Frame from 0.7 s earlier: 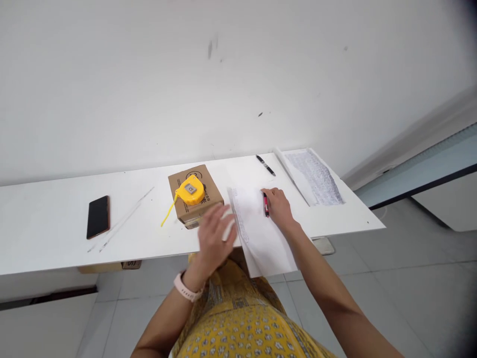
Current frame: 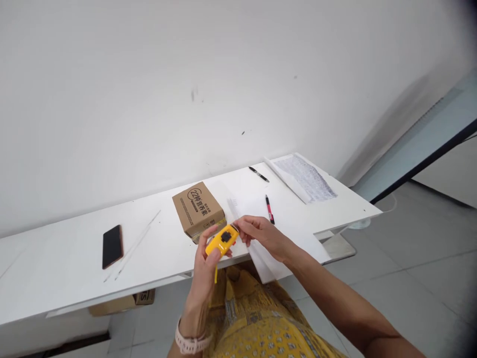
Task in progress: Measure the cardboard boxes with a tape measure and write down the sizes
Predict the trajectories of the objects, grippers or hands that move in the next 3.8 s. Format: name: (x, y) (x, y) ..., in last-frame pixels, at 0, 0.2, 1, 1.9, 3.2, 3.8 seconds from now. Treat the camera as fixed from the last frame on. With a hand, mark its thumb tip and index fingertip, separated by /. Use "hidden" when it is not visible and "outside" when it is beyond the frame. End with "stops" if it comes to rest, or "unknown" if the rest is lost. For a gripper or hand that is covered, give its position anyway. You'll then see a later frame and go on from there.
yellow tape measure: (222, 241) (214, 257) (225, 257) (207, 266) (153, 294) (134, 261)
small brown cardboard box: (199, 211) (199, 211) (199, 211) (199, 211) (199, 211) (205, 228)
left hand: (219, 244)/(217, 227) (214, 265)/(213, 239) (218, 249)/(226, 243) (205, 262)/(207, 247) (138, 306)/(169, 271) (126, 261)/(157, 250)
right hand: (235, 221)/(233, 233) (218, 233)/(226, 235) (184, 186)/(189, 192) unknown

